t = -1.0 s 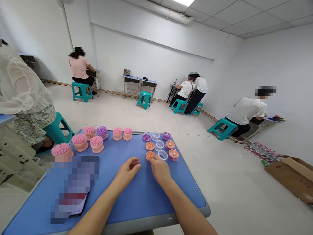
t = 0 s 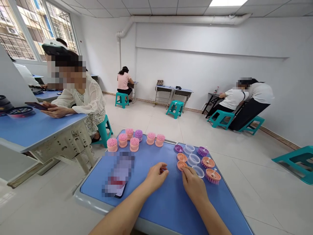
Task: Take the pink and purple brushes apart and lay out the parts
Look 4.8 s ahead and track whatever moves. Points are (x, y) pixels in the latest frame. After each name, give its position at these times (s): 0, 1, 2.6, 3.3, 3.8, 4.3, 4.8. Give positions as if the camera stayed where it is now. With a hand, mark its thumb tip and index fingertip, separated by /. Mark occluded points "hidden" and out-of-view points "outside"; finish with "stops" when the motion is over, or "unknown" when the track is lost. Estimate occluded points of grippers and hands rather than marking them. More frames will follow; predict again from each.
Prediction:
pink bristled brush head: (160, 138) hidden (176, 173) (169, 173) (172, 172) (173, 172) (175, 173)
clear plastic brush cup: (159, 142) hidden (166, 169) (163, 170) (165, 169) stops
orange round brush lid: (159, 145) hidden (160, 168) hidden hidden hidden hidden
left hand: (166, 171)/(168, 166) (160, 159)/(161, 159) (169, 165)/(167, 165) (164, 156)/(162, 170) (164, 158)/(161, 168) (166, 159)/(162, 169) (166, 158)/(164, 169)
right hand: (184, 172)/(179, 168) (161, 144)/(163, 134) (173, 174)/(172, 165) (169, 175)/(165, 163) (172, 168)/(169, 165) (172, 169)/(168, 165) (169, 180)/(167, 160)

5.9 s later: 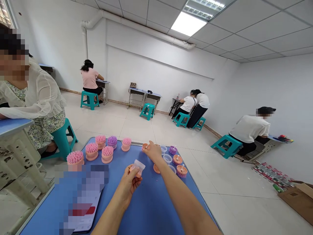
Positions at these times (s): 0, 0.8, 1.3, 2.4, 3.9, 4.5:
clear plastic brush cup: (139, 167) (145, 169) (151, 173) (162, 156) (148, 156) (148, 156)
orange round brush lid: (135, 172) (140, 172) (144, 174) (139, 172) (137, 170) (139, 172)
left hand: (140, 166)/(137, 167) (148, 176)/(140, 162) (146, 169)/(147, 178) (140, 164)/(140, 175) (142, 170)/(136, 164) (147, 175)/(139, 165)
right hand: (144, 149)/(148, 145) (146, 169)/(144, 163) (152, 183)/(150, 167) (159, 159)/(160, 148) (146, 175)/(141, 174) (144, 177)/(139, 179)

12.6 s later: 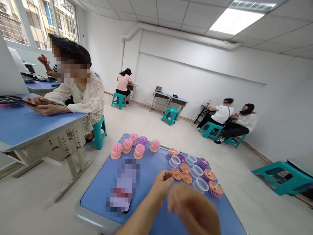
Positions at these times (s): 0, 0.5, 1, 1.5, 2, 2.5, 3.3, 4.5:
pink bristled brush head: (155, 144) (153, 144) (159, 151) (194, 184) (195, 186) (192, 184) (187, 181) (188, 184)
clear plastic brush cup: (154, 148) (152, 149) (156, 155) (185, 182) (187, 184) (186, 181) (180, 179) (182, 181)
orange round brush lid: (153, 151) (151, 151) (155, 157) (178, 180) (179, 183) (177, 179) hidden hidden
left hand: (175, 180)/(175, 176) (167, 173)/(164, 167) (161, 173)/(157, 164) (186, 191)/(179, 167) (188, 190)/(181, 174) (183, 187)/(177, 168) (176, 173)/(173, 178) (178, 172)/(173, 179)
right hand: (170, 195)/(169, 189) (151, 149)/(155, 137) (157, 153)/(157, 145) (187, 177)/(183, 177) (190, 176)/(180, 175) (189, 176)/(182, 178) (182, 182)/(177, 171) (181, 191)/(177, 173)

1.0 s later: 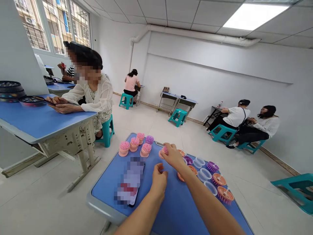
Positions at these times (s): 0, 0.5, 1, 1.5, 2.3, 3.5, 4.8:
pink bristled brush head: (165, 151) (200, 184) (201, 186) (199, 184) (193, 182) (195, 185) (195, 185)
clear plastic brush cup: (162, 154) (191, 181) (194, 184) (192, 181) (186, 179) stops
orange round brush lid: (161, 156) (184, 180) (185, 183) (183, 179) hidden hidden hidden
left hand: (166, 172)/(163, 164) (192, 192)/(186, 167) (194, 191)/(188, 175) (189, 187)/(184, 168) (182, 173)/(178, 178) (184, 172)/(179, 179) (182, 171)/(177, 178)
right hand: (163, 152)/(163, 145) (194, 178)/(189, 177) (197, 177)/(186, 175) (195, 177)/(188, 179) (188, 183)/(183, 172) (187, 191)/(183, 173) (186, 192)/(185, 171)

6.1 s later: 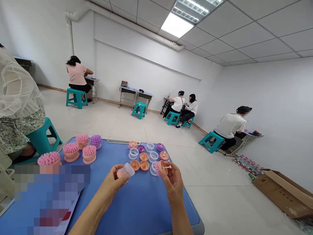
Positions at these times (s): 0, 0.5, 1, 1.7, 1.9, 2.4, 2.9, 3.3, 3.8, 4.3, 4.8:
pink bristled brush head: (161, 168) (163, 171) (174, 169) (170, 178) stops
clear plastic brush cup: (128, 171) (122, 170) (124, 168) (130, 175) (130, 176) (134, 181) (138, 189) (143, 195) (153, 191) (157, 183) (157, 180)
orange round brush lid: (122, 174) (116, 175) (121, 175) (125, 180) (126, 181) (129, 186) (132, 189) (136, 193) (131, 184) (131, 186) (132, 188)
left hand: (130, 173)/(125, 167) (127, 172)/(123, 165) (129, 169)/(127, 167) (133, 180)/(132, 172) (134, 183)/(133, 174) (135, 190)/(136, 180) (135, 198)/(140, 182) (141, 204)/(142, 191) (139, 185)/(137, 179) (139, 192)/(135, 185) (138, 195)/(136, 185)
right hand: (163, 171)/(167, 163) (166, 173)/(169, 165) (181, 172)/(182, 168) (169, 179)/(175, 174) (170, 179)/(175, 174) (170, 178)/(176, 174) (147, 194)/(146, 182) (143, 204)/(143, 188) (151, 199)/(153, 181) (153, 184)/(159, 177) (155, 184)/(159, 174)

